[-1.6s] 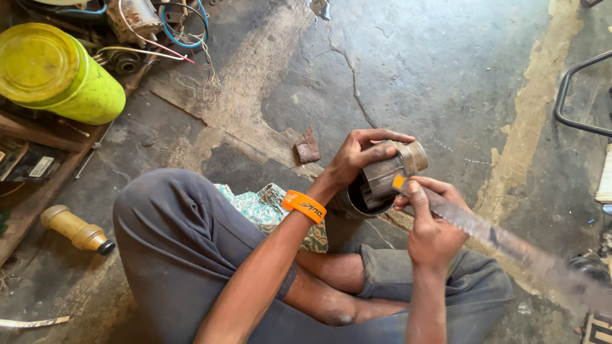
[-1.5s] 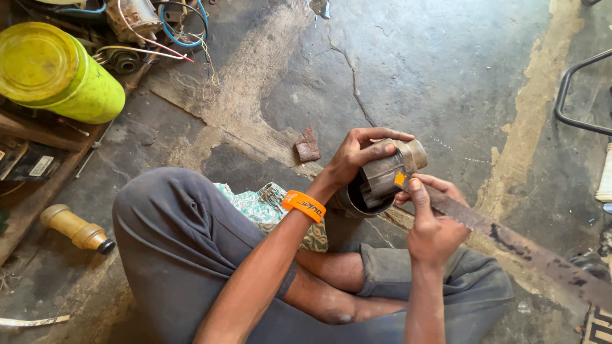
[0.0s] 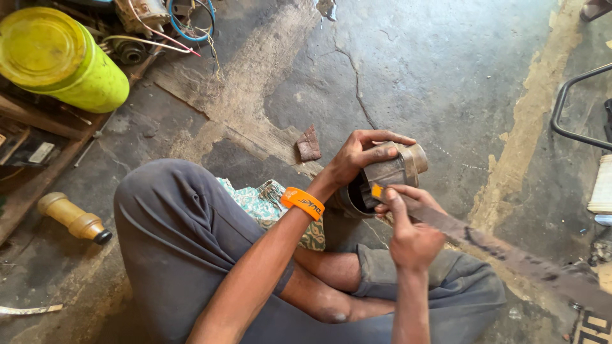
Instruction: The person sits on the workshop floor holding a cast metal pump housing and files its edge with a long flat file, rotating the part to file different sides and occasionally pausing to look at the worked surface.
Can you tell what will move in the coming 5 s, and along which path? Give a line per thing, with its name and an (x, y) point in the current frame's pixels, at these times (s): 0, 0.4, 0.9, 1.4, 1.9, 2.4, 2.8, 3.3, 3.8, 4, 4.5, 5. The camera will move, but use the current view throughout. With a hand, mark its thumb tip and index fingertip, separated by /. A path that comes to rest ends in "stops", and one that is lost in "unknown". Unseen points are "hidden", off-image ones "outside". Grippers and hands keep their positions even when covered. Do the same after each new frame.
right hand: (401, 188)/(404, 183) (389, 193)/(391, 188) (401, 189)/(403, 184) (398, 190)/(399, 184) (400, 190)/(402, 185) (397, 190)/(398, 184) (388, 195)/(389, 188) (403, 189)/(404, 185) (398, 189)/(399, 184) (394, 189)/(396, 184) (391, 190)/(394, 184) (390, 190)/(391, 184)

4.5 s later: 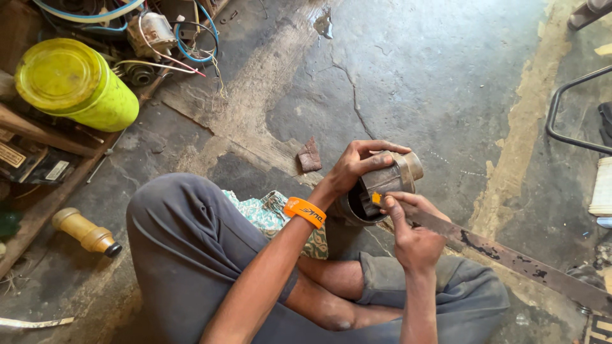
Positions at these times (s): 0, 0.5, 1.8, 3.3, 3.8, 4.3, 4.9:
long flat file blade with orange tip: (491, 249) (491, 247) (506, 252) (493, 250) (494, 249) (496, 250) (505, 255)
right hand: (391, 199)/(393, 193) (389, 198)/(390, 193) (400, 192)/(398, 190) (391, 195)/(393, 195) (394, 195)/(396, 194) (394, 196)/(397, 193) (404, 194)/(405, 191)

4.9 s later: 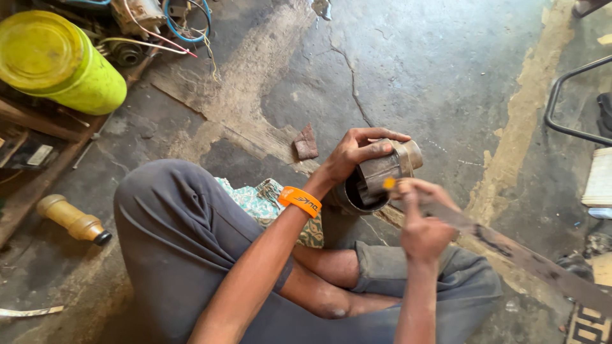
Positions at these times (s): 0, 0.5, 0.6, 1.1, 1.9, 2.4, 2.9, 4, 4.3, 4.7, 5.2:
long flat file blade with orange tip: (502, 246) (495, 247) (504, 250) (495, 252) (473, 250) (501, 254) (499, 257) (510, 252) (502, 253) (502, 253) (498, 260)
left hand: (389, 151)/(405, 143) (389, 150)/(405, 142) (389, 149)/(406, 142) (389, 150)/(404, 143) (384, 148)/(401, 143) (386, 151)/(402, 144) (386, 150)/(402, 143) (387, 145)/(403, 142) (386, 142)/(403, 141) (386, 139)/(401, 141) (383, 135)/(395, 141)
right hand: (402, 184)/(403, 182) (402, 186)/(406, 179) (409, 184)/(411, 178) (404, 188)/(408, 181) (382, 197)/(383, 189) (400, 190)/(403, 182) (399, 190)/(401, 183) (418, 192)/(421, 185) (413, 187)/(415, 180) stops

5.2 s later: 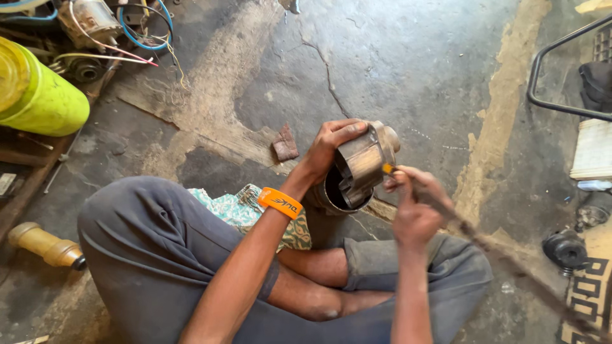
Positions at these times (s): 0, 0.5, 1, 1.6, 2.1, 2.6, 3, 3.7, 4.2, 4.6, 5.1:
long flat file blade with orange tip: (483, 244) (454, 253) (476, 246) (476, 229) (473, 234) (478, 233) (487, 228) (483, 230) (473, 227) (488, 226) (487, 225)
right hand: (397, 178)/(394, 172) (392, 178)/(394, 172) (388, 178)/(391, 170) (380, 180)/(378, 174) (380, 184)/(379, 177) (387, 181)/(386, 174) (389, 181)/(388, 173) (381, 184)/(381, 178) (373, 189)/(371, 184) (391, 181)/(389, 175) (386, 179)/(384, 174)

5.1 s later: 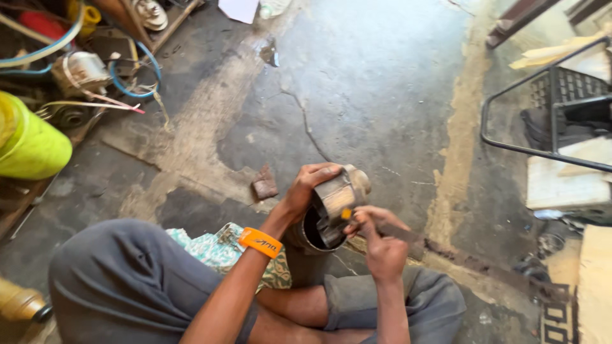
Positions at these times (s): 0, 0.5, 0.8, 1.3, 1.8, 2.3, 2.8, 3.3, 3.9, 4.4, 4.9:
long flat file blade with orange tip: (453, 256) (453, 261) (466, 258) (459, 259) (439, 253) (447, 253) (466, 258) (459, 259) (460, 259) (462, 257) (451, 263)
right hand: (360, 215)/(358, 211) (364, 217)/(358, 214) (367, 209)/(366, 204) (360, 213)/(360, 207) (350, 220)/(347, 214) (355, 219)/(354, 213) (372, 209)/(370, 204) (365, 210)/(363, 207) (363, 211)/(360, 207) (366, 213)/(364, 210) (363, 219)/(362, 213)

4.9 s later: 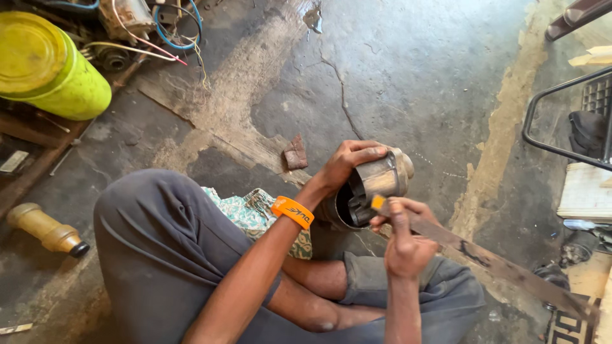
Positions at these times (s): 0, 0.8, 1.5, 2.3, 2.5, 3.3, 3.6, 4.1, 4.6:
long flat file blade with orange tip: (483, 257) (498, 264) (495, 260) (503, 251) (494, 255) (498, 252) (499, 246) (491, 257) (489, 253)
right hand: (395, 202)/(394, 196) (410, 198)/(410, 195) (403, 193)/(403, 192) (410, 186)/(412, 185) (405, 187)/(406, 185) (407, 186)/(408, 183) (408, 188)/(408, 186) (397, 194)/(395, 193) (394, 194)/(394, 194)

